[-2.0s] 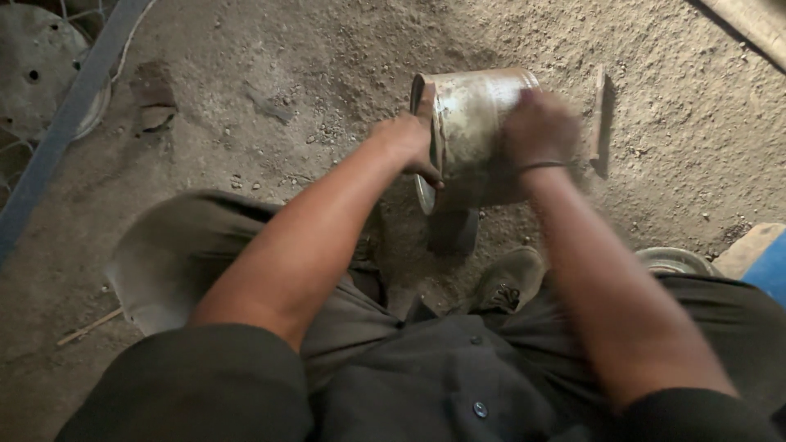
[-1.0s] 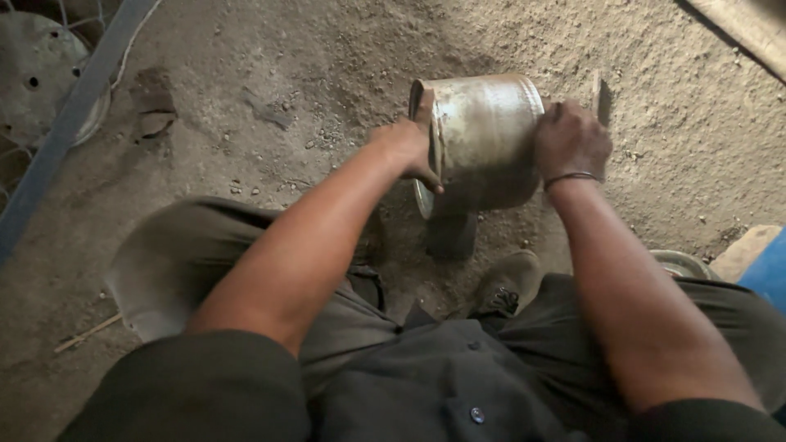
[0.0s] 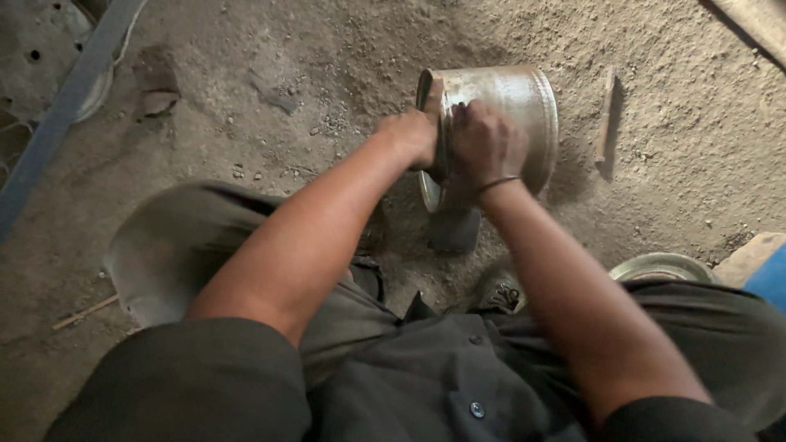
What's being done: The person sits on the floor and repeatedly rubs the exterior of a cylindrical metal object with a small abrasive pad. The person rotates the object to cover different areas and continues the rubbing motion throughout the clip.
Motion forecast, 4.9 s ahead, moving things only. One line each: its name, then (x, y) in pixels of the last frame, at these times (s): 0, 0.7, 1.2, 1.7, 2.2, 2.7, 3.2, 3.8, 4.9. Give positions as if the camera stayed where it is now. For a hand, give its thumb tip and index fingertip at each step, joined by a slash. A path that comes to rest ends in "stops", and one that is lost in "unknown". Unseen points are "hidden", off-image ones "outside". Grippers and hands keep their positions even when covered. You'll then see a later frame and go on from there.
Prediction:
dark folded sandpaper: (456, 125) (525, 145) (537, 136) (549, 128) (503, 133) (454, 139) (450, 139) hidden hidden
right hand: (464, 104)/(470, 124) (541, 96)/(539, 123) (539, 101)/(542, 122) (566, 104)/(566, 122) (481, 115)/(490, 130) (466, 116)/(476, 114) (455, 120)/(465, 132) (470, 125)/(476, 138) (470, 129)/(478, 143)

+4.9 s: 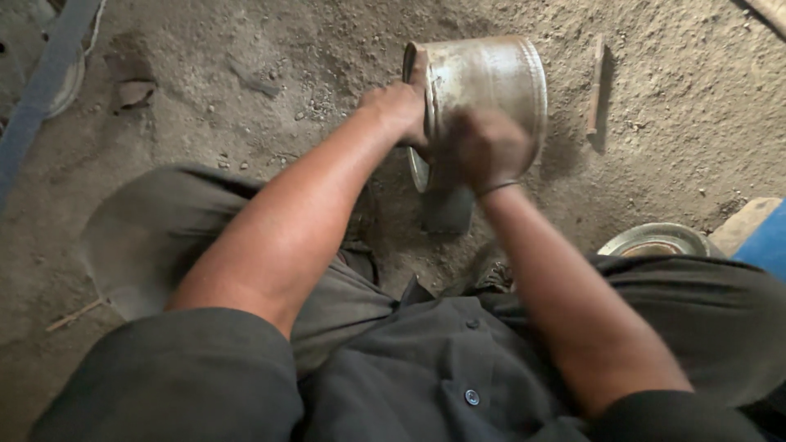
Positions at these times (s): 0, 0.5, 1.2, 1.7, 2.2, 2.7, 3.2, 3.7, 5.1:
dark folded sandpaper: hidden (435, 132) (502, 129) (473, 126) (443, 123) (435, 118) (434, 114) (445, 115) (544, 99)
left hand: (428, 156)/(409, 50) (422, 136)/(412, 40) (432, 156)/(410, 39) (429, 148)/(405, 29) (429, 150)/(410, 34) (428, 135)/(406, 29) (432, 133)/(406, 28) (430, 147)/(408, 34) (437, 146)/(408, 32)
right hand: (459, 106)/(468, 121) (443, 121)/(452, 131) (515, 92)/(517, 112) (462, 97)/(468, 110) (445, 107)/(455, 118) (433, 98)/(444, 109) (433, 94)/(444, 106) (453, 91)/(452, 97) (540, 74)/(549, 97)

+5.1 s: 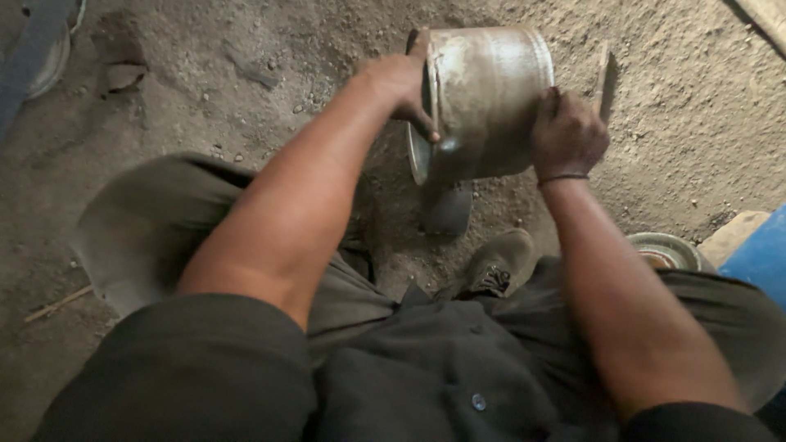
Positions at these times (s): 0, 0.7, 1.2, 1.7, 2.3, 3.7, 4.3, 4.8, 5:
dark folded sandpaper: (548, 104) (498, 120) (518, 109) (540, 98) (514, 107) hidden (524, 99) (514, 108) (510, 112)
left hand: (438, 147)/(414, 28) (437, 142)/(410, 19) (436, 143)/(411, 23) (436, 141)/(411, 17) (436, 131)/(417, 14) (433, 129)/(413, 16) (439, 130)/(411, 13) stops
right hand: (546, 79)/(553, 103) (507, 84)/(519, 102) (536, 73)/(542, 94) (545, 68)/(544, 95) (534, 60)/(535, 81) (492, 63)/(493, 86) (533, 65)/(534, 90) (509, 69)/(516, 89) (533, 60)/(531, 82)

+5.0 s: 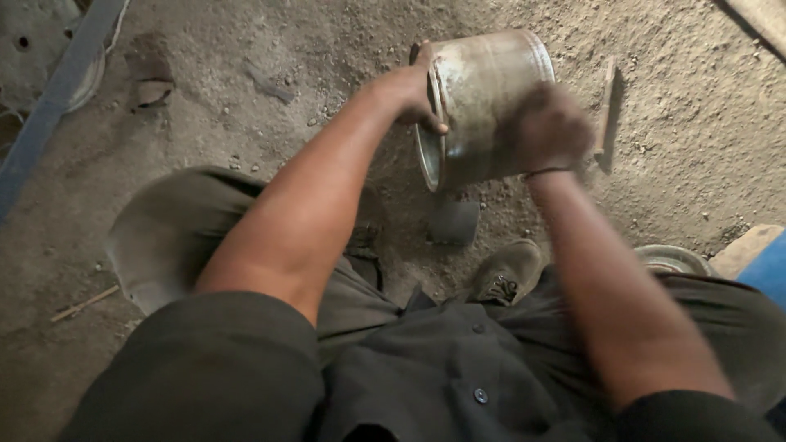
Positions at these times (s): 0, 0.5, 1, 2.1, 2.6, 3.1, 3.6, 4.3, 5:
cylindrical metal housing: (484, 109) (484, 106) (483, 107) (482, 108) (481, 108) (486, 125) (480, 127) (485, 151) (485, 151)
dark folded sandpaper: (516, 124) (546, 104) (549, 106) (539, 100) (539, 101) (519, 136) (543, 141) (528, 116) (511, 100)
left hand: (449, 142)/(423, 33) (448, 134)/(420, 27) (445, 132)/(418, 31) (444, 134)/(417, 30) (447, 137)/(415, 30) (445, 169)/(430, 71) (449, 168)/(457, 81) (525, 95)/(531, 81) (503, 94)/(507, 85)
right hand: (538, 74)/(537, 95) (551, 80)/(552, 94) (557, 78)/(554, 101) (542, 71)/(541, 97) (549, 69)/(547, 92) (511, 115)/(515, 115) (552, 99)/(537, 113) (542, 93)/(528, 91) (529, 98)/(550, 72)

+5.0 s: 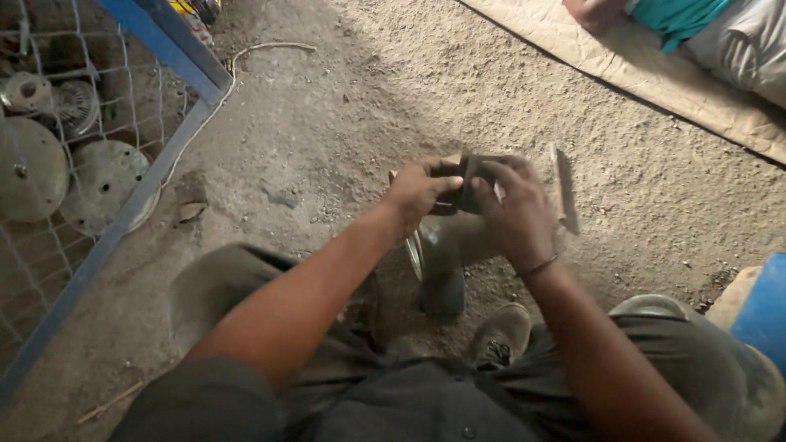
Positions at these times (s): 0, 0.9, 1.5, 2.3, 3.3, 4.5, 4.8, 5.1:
dark folded sandpaper: (465, 183) (474, 166) (452, 166) (454, 175) (481, 167) stops
left hand: (460, 180)/(464, 173) (439, 156)/(441, 148) (438, 134)/(459, 149) (468, 157)/(458, 159) (489, 201)/(458, 148) (486, 206)/(468, 159) (486, 205)/(455, 117) (479, 201)/(459, 151)
right hand: (475, 180)/(488, 159) (501, 175)/(490, 164) (463, 190)/(463, 179) (474, 188)/(469, 180) (509, 169)/(495, 166) (513, 176)/(503, 160) (523, 174)/(513, 159) (525, 173)/(515, 159)

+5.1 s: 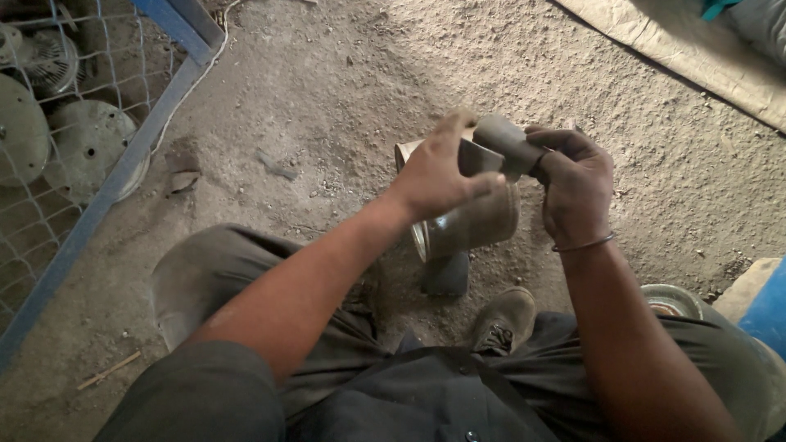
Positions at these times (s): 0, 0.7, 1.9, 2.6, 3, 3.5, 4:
dark folded sandpaper: (499, 150) (492, 164) (491, 155) (487, 157) (484, 148) (482, 149) (479, 154)
left hand: (491, 183)/(472, 126) (467, 123)/(484, 173) (477, 150)/(491, 155) (478, 147)/(471, 145) (469, 134)/(470, 140) (473, 133)/(448, 120) (466, 133)/(467, 126)
right hand: (542, 154)/(534, 138) (488, 170)/(524, 117) (531, 156)/(522, 138) (518, 151)/(507, 138) (526, 153)/(520, 135) (527, 162)/(522, 143) (510, 170)/(497, 133)

